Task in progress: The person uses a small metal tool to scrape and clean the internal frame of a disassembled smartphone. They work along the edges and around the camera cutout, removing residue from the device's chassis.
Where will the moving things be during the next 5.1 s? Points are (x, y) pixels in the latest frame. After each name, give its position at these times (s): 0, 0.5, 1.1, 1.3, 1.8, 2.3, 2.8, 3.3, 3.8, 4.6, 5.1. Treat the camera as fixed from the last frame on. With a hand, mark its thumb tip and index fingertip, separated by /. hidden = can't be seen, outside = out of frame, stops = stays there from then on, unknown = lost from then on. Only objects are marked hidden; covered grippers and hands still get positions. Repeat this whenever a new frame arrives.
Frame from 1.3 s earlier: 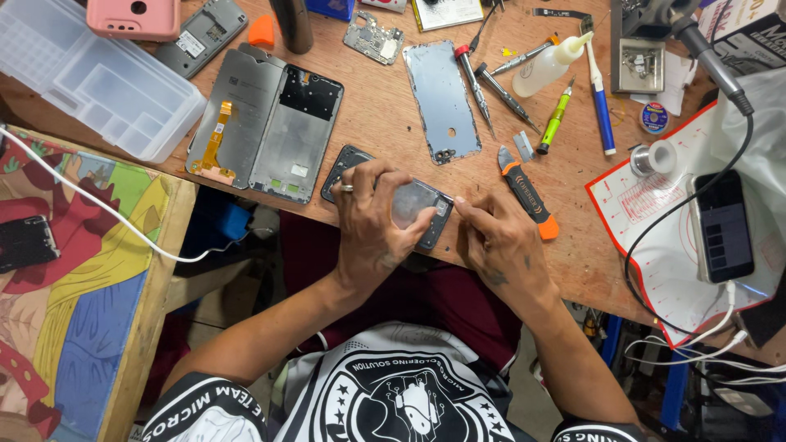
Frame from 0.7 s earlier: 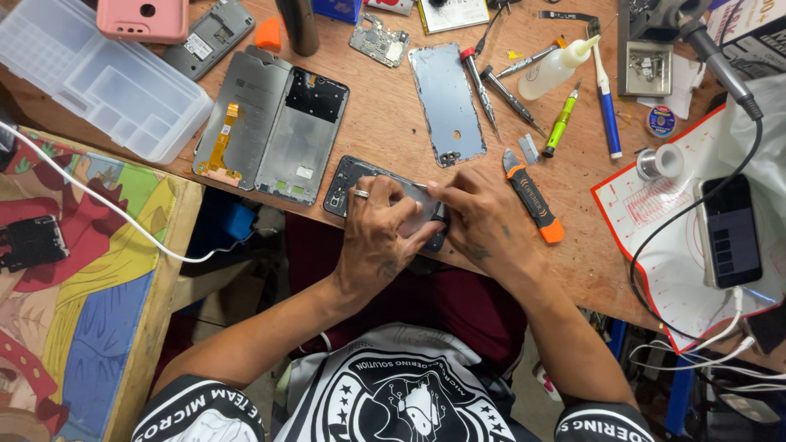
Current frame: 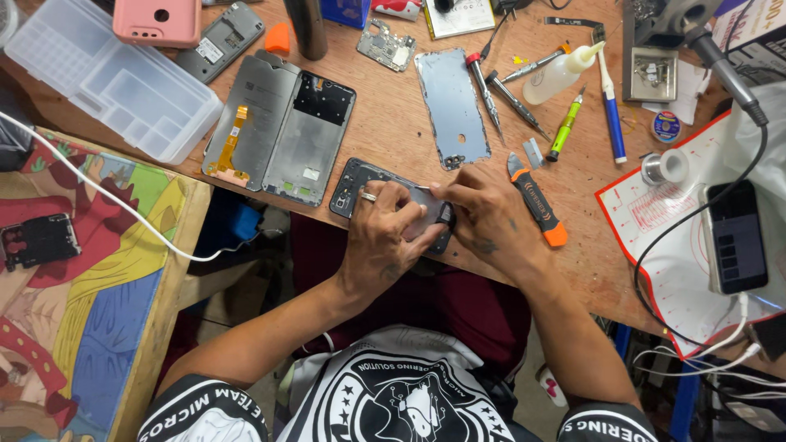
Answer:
black smartphone chassis: (393, 206) (397, 205) (399, 198) (399, 197) (398, 197) (398, 197) (398, 196) (402, 200) (408, 201) (420, 208) (422, 211)
small metal scraping blade: (424, 188) (441, 198) (442, 202) (437, 195) (428, 182) (428, 183) (418, 165) (429, 182) (451, 199) (449, 192) (445, 172)
left hand: (441, 231)/(420, 215) (440, 234)/(418, 222) (425, 222)/(400, 175) (427, 221)/(407, 178) (425, 221)/(408, 181) (423, 222)/(408, 180) (424, 220)/(409, 180) (423, 224)/(405, 184) (422, 226)/(418, 191) (438, 246)/(414, 162) (447, 241)/(412, 156)
right hand: (452, 204)/(433, 191) (469, 216)/(454, 204) (461, 228)/(448, 208) (452, 222)/(440, 199) (443, 210)/(432, 189) (442, 208)/(431, 188) (428, 189)/(420, 173) (446, 204)/(433, 183) (459, 217)/(460, 196) (451, 207)/(454, 187) (449, 193)/(448, 172)

